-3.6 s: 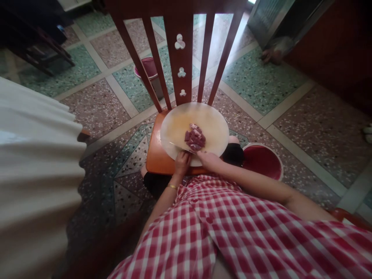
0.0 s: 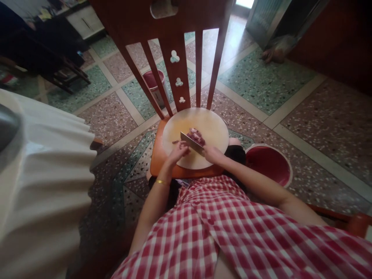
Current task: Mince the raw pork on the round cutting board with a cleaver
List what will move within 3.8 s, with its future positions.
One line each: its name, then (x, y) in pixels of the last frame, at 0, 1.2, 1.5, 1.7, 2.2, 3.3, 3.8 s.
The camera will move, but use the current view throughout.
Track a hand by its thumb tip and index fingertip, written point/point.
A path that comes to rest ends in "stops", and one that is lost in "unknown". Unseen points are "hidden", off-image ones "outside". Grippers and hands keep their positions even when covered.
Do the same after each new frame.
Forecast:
metal cleaver: hidden (187, 150) (186, 151) (191, 152) (183, 151) (178, 149) (190, 152)
left hand: (187, 146)/(188, 144) (189, 156)/(190, 154) stops

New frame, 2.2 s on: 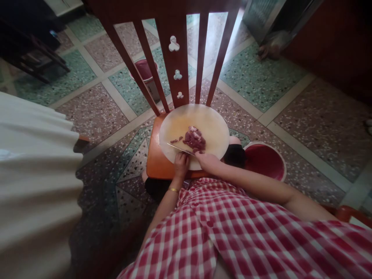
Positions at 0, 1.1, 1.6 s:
metal cleaver: (183, 150) (178, 148) (191, 151)
right hand: (201, 158)/(197, 156) (193, 156)/(189, 152) (207, 160)/(204, 157)

